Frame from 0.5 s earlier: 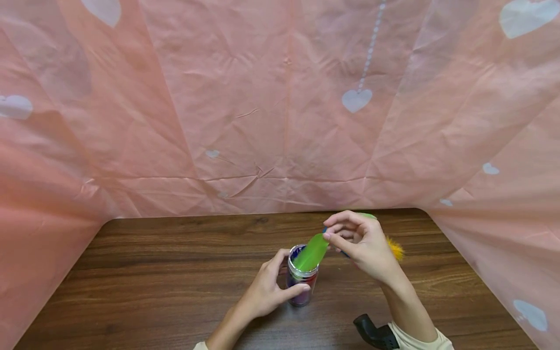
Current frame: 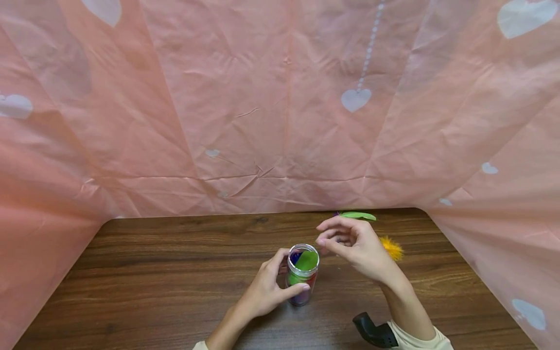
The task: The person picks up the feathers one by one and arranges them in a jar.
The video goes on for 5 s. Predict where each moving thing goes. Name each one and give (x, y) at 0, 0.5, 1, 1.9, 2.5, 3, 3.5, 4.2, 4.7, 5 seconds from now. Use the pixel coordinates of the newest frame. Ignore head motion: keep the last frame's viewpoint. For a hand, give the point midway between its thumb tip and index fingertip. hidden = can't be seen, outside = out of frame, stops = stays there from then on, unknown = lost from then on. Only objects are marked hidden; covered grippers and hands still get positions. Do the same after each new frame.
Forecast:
right hand: (323, 237) (342, 227) (361, 217) (374, 215) (377, 222) (378, 226) (375, 228) (370, 231) stops

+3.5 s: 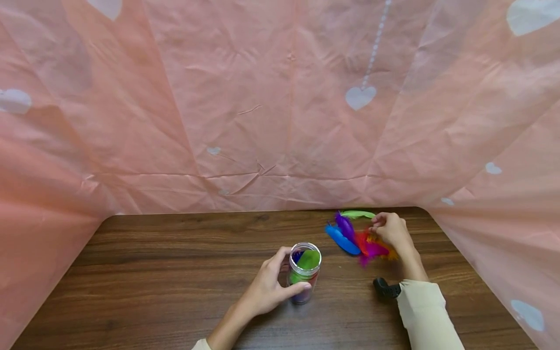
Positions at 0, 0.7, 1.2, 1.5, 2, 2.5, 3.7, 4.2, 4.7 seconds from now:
red feather: (362, 239) (362, 239) (361, 239) (362, 240) (362, 239) (364, 238) (361, 227) (359, 220) (355, 212)
right hand: (377, 227) (372, 230) (370, 232) (370, 231) (372, 226) (375, 222) (376, 207) (377, 198) (377, 195)

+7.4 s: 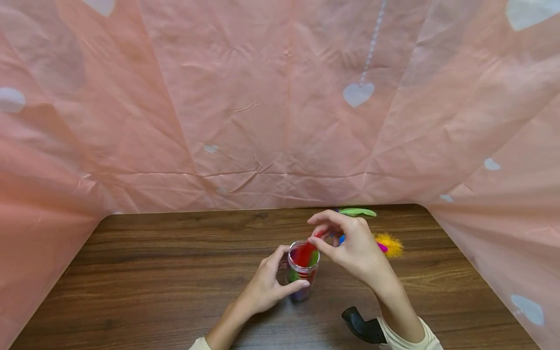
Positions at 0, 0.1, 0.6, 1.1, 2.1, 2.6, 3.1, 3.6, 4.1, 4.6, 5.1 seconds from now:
red feather: (305, 251) (304, 254) (305, 259) (304, 271) stops
right hand: (313, 235) (312, 236) (311, 241) (326, 229) (350, 216) (364, 215) (380, 216) (398, 224) (405, 235) (402, 241) (401, 241)

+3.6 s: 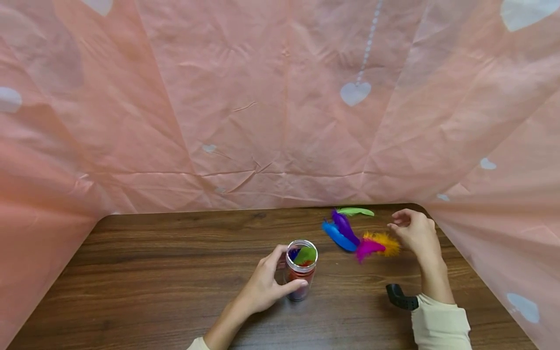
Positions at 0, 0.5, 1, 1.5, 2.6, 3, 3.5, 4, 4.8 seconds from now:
fluffy orange feather: (383, 242) (383, 242) (383, 242) (378, 239) (374, 231) (378, 230) (377, 221) (379, 211) (379, 196)
right hand: (395, 223) (402, 234) (400, 241) (399, 240) (399, 237) (401, 231) (404, 219) (408, 207) (418, 196)

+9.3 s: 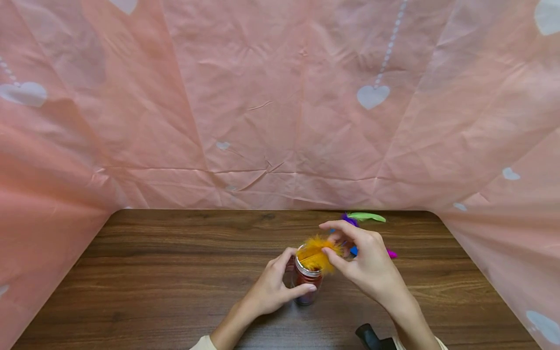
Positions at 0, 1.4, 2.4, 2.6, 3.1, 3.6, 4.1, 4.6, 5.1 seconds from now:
magenta feather: (392, 255) (392, 255) (392, 255) (392, 255) (392, 255) (392, 255) (392, 255) (392, 255) (369, 252)
right hand: (327, 241) (313, 247) (362, 216) (371, 213) (379, 218) (378, 226) (378, 235) (375, 249) (376, 250)

